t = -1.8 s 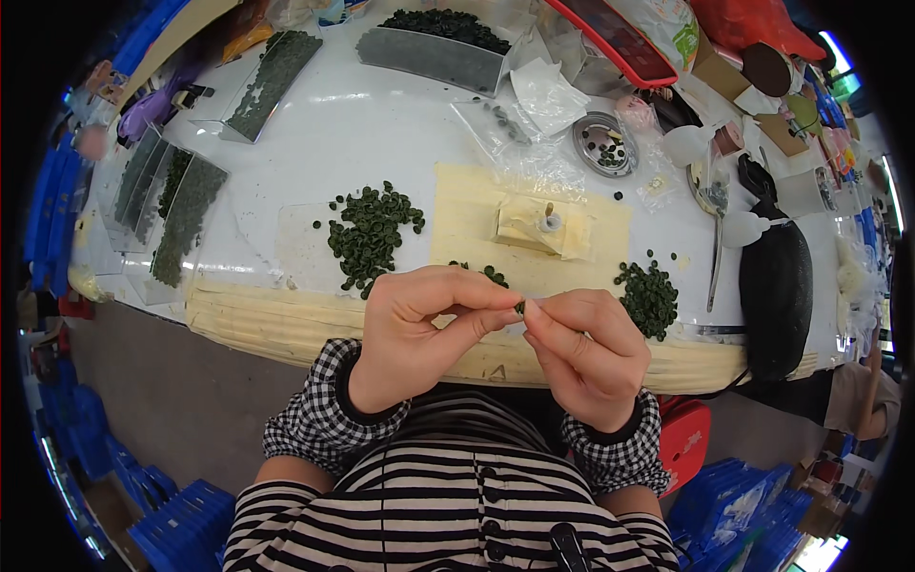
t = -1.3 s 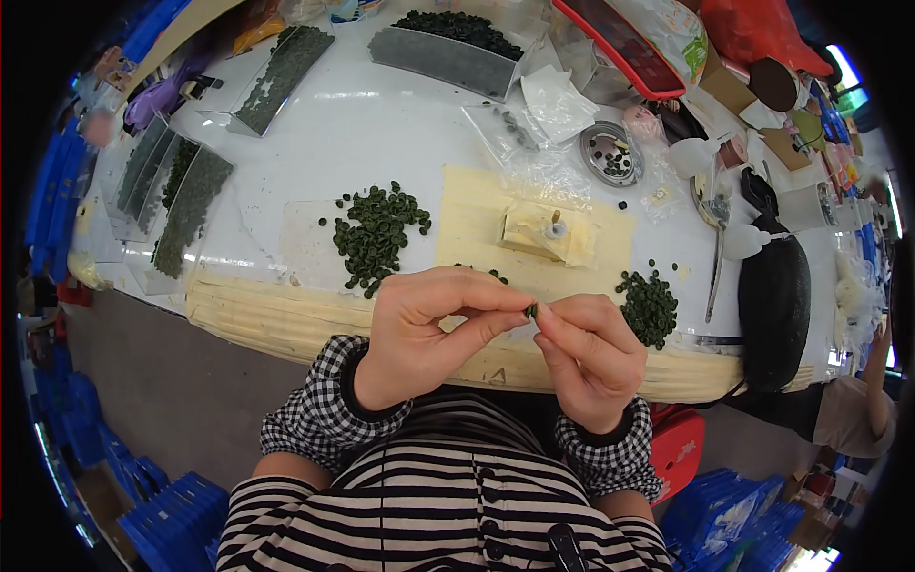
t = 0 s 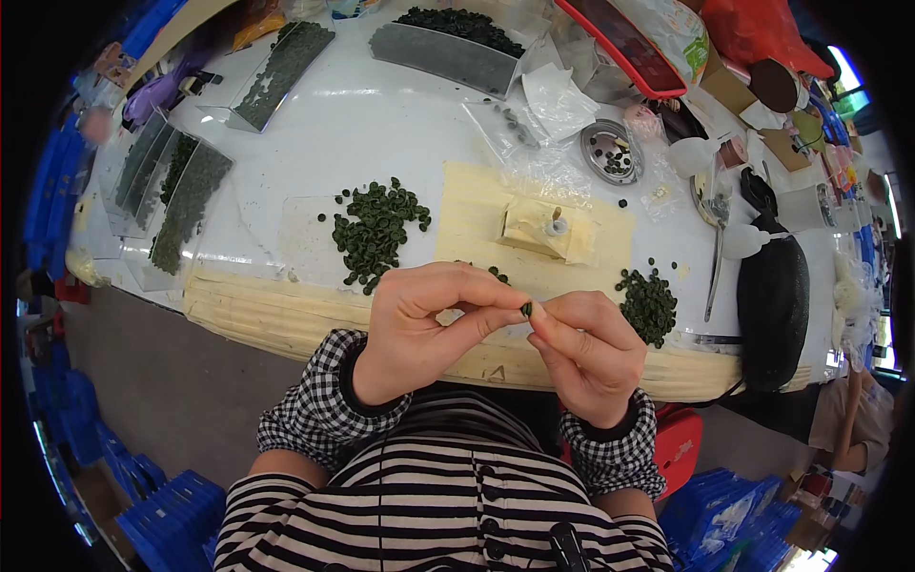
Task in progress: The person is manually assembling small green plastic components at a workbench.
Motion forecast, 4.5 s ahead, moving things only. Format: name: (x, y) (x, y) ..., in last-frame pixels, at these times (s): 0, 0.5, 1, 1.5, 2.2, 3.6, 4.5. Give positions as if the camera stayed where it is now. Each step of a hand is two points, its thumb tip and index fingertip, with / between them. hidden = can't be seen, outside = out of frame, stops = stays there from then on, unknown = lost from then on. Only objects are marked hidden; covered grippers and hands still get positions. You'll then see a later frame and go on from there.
small dark green plastic disc: (526, 309) (528, 309) (529, 310) (529, 311) (531, 310) (519, 300) (495, 295)
left hand: (503, 314)/(517, 300) (504, 318)/(518, 299) (510, 313)/(521, 296) (514, 318)/(524, 295) (516, 323)/(519, 299) (502, 308)/(509, 287) (467, 292)/(500, 295)

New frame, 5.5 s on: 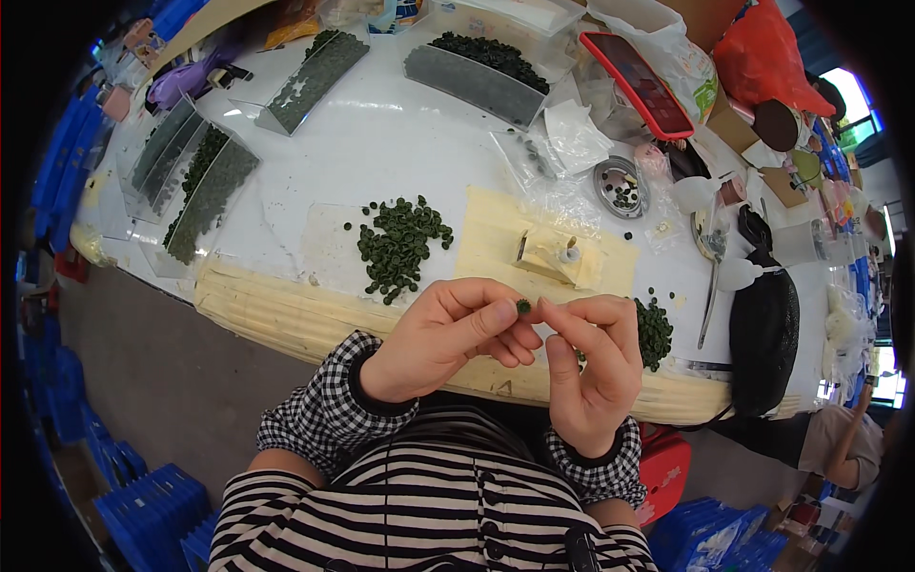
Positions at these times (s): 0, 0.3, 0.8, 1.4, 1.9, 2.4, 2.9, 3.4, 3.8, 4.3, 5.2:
small dark green plastic disc: (523, 306) (521, 308) (520, 306) (523, 309) (520, 308) (531, 316) (530, 321) (535, 329) (532, 327) (525, 328) (523, 326)
left hand: (497, 301)/(531, 313) (500, 302)/(528, 313) (505, 316)/(523, 295) (508, 321)/(521, 297) (504, 321)/(514, 298) (508, 339)/(526, 308) (508, 345)/(524, 317) (515, 345)/(527, 320) (516, 338)/(524, 315) (520, 339)/(516, 315) (521, 340)/(507, 324)
right hand: (545, 337)/(544, 304) (546, 336)/(545, 307) (533, 339)/(532, 312) (534, 338)/(534, 311) (525, 340)/(526, 308) (535, 345)/(532, 313) (545, 352)/(533, 320) (541, 351)/(537, 327) (538, 350)/(539, 322) (533, 346)/(533, 313) (531, 341)/(525, 305)

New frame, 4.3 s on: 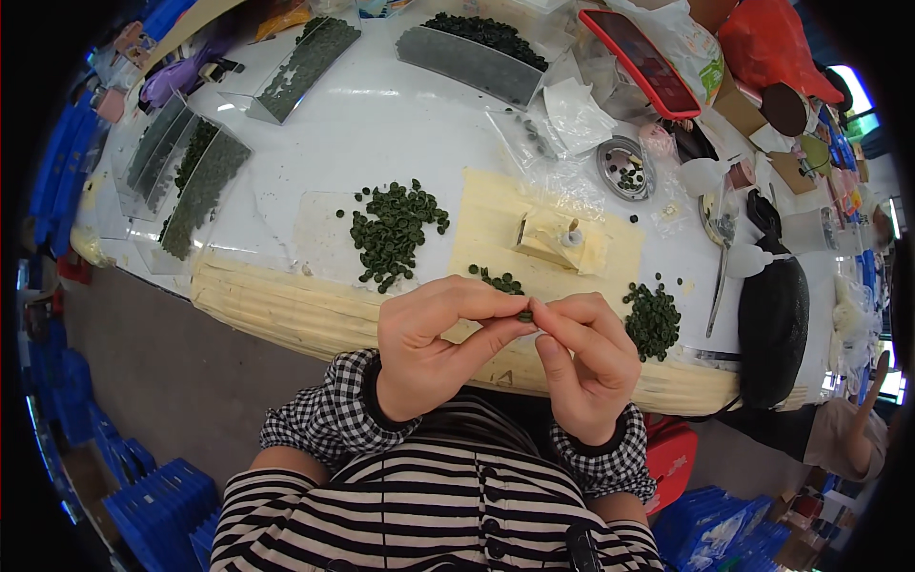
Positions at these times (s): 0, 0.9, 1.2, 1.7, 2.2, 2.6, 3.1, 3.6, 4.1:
small dark green plastic disc: (525, 316) (523, 314) (522, 314) (538, 310) (538, 311) (537, 312) (534, 311) (523, 311) (515, 294)
left hand: (519, 328)/(515, 303) (521, 329)/(505, 312) (521, 328)/(505, 311) (518, 320)/(521, 303) (518, 318)/(523, 298) (514, 321)/(521, 299) (516, 329)/(534, 297) (508, 325)/(520, 294) (496, 300)/(514, 285)

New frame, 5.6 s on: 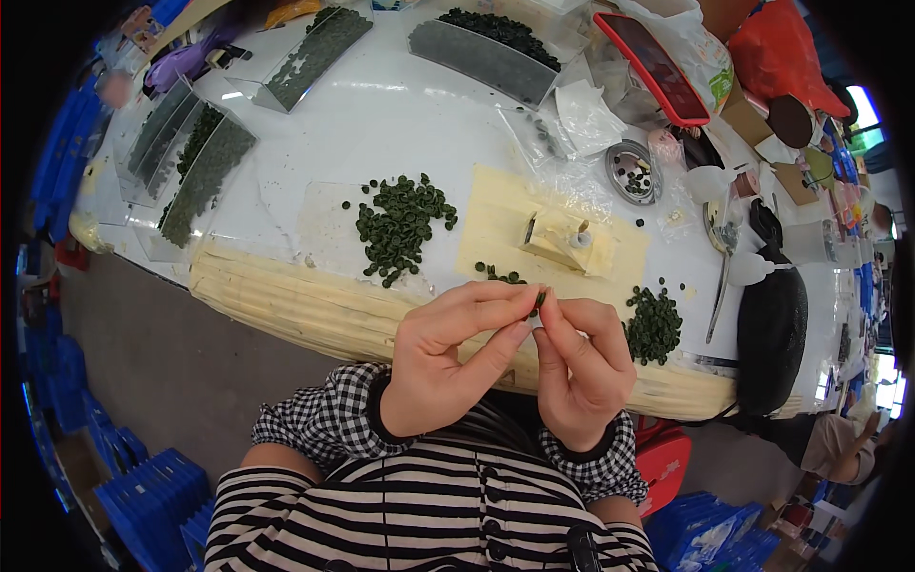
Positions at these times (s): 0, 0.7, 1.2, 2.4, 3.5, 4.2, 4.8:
left hand: (517, 333)/(533, 295) (507, 335)/(525, 313) (521, 325)/(535, 300) (526, 323)/(540, 286) (518, 350)/(545, 304) (520, 318)/(530, 295) (521, 316)/(528, 294)
right hand: (537, 329)/(544, 293) (553, 349)/(540, 312) (548, 331)/(548, 299) (547, 303)/(560, 286) (557, 336)/(558, 309) (544, 314)/(552, 295) (546, 315)/(555, 294)

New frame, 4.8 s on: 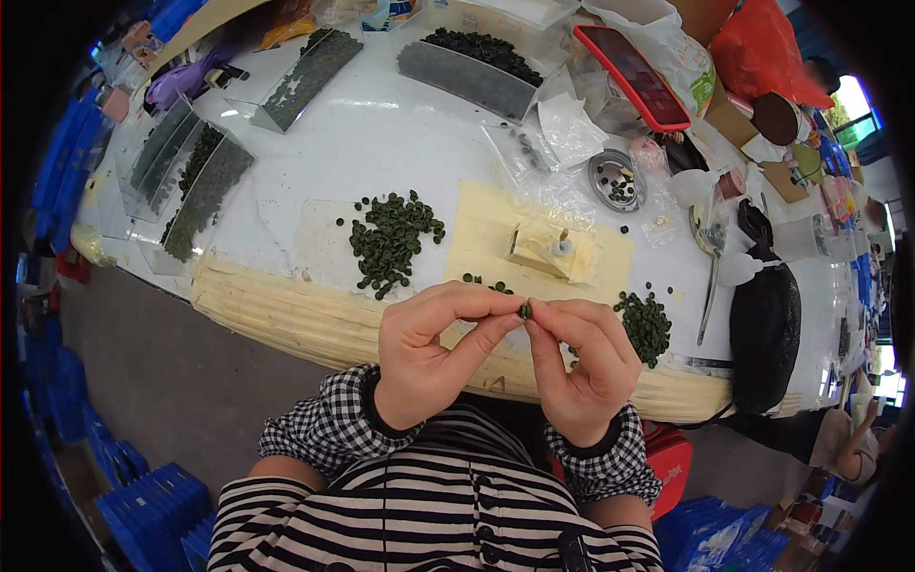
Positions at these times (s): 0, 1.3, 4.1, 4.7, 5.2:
small dark green plastic disc: (525, 310) (522, 315) (518, 320) (517, 327) (519, 329)

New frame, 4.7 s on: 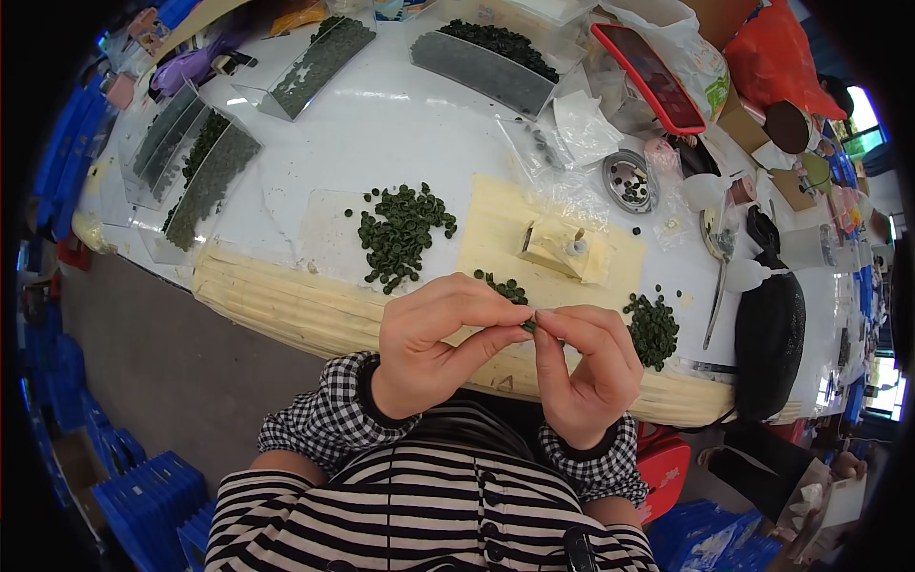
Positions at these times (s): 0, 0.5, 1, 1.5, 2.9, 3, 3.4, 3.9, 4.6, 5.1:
white needle-tip glue bottle: (746, 275) (746, 275) (746, 275) (746, 275) (686, 265) (681, 262) (672, 255) (673, 255) (728, 267) (719, 267)
left hand: (519, 336)/(525, 309) (520, 339)/(522, 315) (500, 329)/(507, 312) (465, 291)/(461, 286) (476, 300)/(462, 305) (475, 300)/(461, 305) unknown
right hand: (536, 327)/(546, 313) (538, 325)/(546, 310) (607, 311)/(616, 299) (659, 295)/(663, 286) (695, 279)/(692, 238) (693, 278)/(689, 234) (690, 270)/(680, 228) (690, 268)/(682, 227) (723, 264)/(733, 249) (745, 300)/(769, 270)

